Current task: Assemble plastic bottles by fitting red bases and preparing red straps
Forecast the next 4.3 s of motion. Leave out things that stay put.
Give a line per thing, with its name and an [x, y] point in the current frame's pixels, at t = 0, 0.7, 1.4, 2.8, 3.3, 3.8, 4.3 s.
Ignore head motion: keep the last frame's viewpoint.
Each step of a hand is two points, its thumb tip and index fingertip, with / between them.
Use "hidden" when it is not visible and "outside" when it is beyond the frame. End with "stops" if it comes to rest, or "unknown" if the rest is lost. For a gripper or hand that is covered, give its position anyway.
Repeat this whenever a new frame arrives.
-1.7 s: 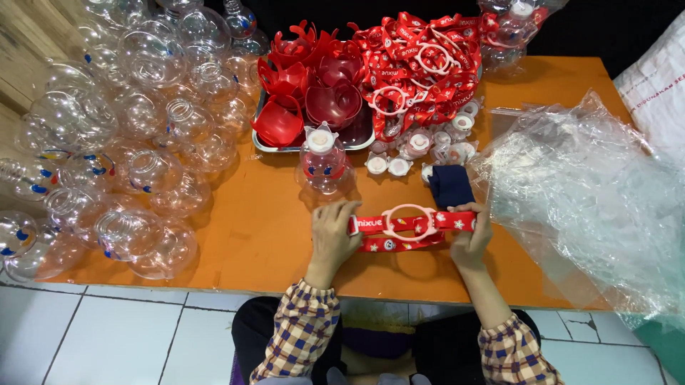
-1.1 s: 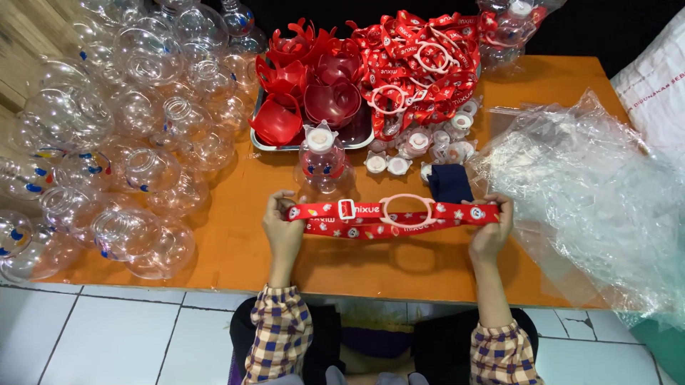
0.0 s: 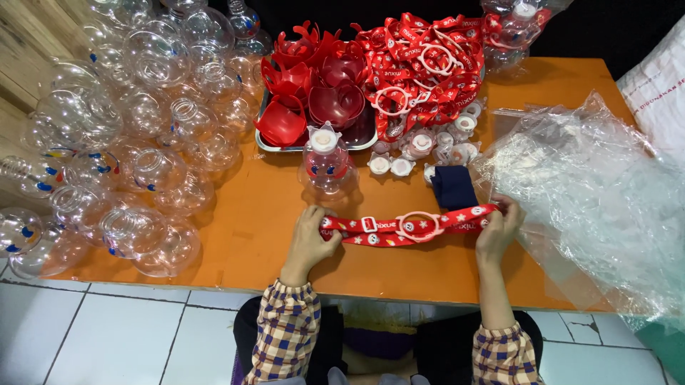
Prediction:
red printed strap with ring and buckle: [407, 228] [385, 230] [402, 229] [401, 231] [407, 229] [410, 230] [395, 233]
left hand: [337, 235]/[336, 218] [319, 225]/[308, 203] [347, 231]/[346, 218] [339, 222]/[334, 230] [342, 223]/[337, 229] [354, 242]/[356, 214] [357, 239]/[364, 225]
right hand: [488, 218]/[492, 200] [485, 214]/[484, 205] [360, 234]/[357, 213] [364, 231]/[365, 214] [372, 236]/[371, 217] [373, 236]/[369, 211] [367, 261]/[363, 216]

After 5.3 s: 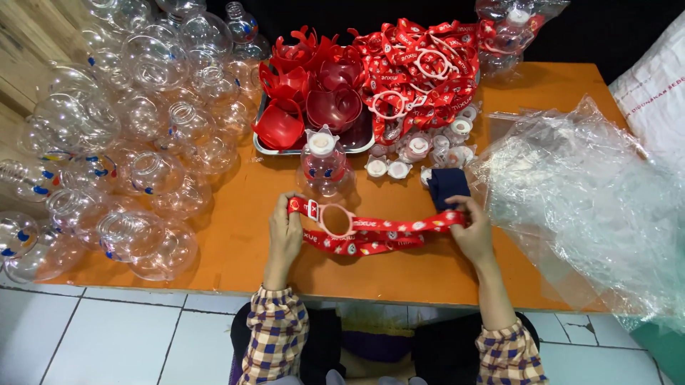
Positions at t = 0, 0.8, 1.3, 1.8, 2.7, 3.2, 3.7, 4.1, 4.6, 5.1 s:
red printed strap with ring and buckle: [375, 230] [406, 231] [393, 227] [381, 220] [385, 224] [374, 230] [375, 228] [376, 226] [382, 227] [378, 234]
left hand: [293, 210]/[304, 198] [398, 231]/[418, 217] [333, 206]/[347, 186] [296, 202]/[309, 186] [295, 209]/[305, 204] [306, 219]/[316, 208] stops
right hand: [450, 216]/[448, 203] [374, 251]/[401, 217] [449, 227]/[445, 216] [448, 219]/[456, 210] [468, 225]/[466, 212] [427, 234]/[425, 217] [425, 225]/[428, 225] [445, 218]/[448, 223] [467, 223]/[465, 222] [446, 230]/[442, 229]

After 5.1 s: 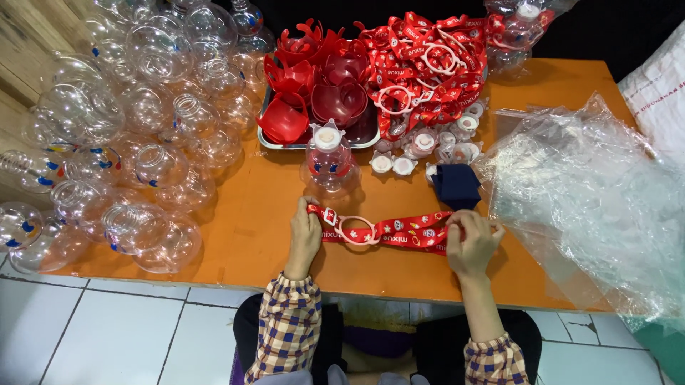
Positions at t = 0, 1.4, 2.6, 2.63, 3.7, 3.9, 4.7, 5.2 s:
red printed strap with ring and buckle: [383, 231] [384, 230] [385, 229] [384, 229] [405, 216] stops
right hand: [451, 228]/[447, 227] [451, 226]/[445, 216] [386, 237]/[390, 223] [389, 236]/[393, 224] [494, 207]/[489, 194] [477, 213]/[477, 193] [472, 213]/[469, 218] [484, 210]/[485, 213]

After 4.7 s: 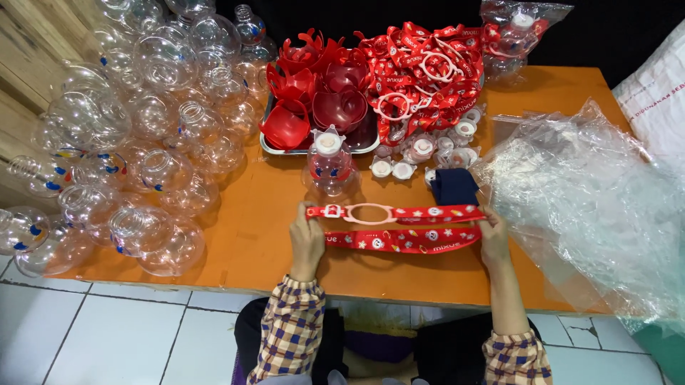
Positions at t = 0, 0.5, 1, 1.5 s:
right hand: [470, 216]/[468, 221] [482, 213]/[483, 216] [491, 212]/[497, 214] [482, 215]/[489, 205]

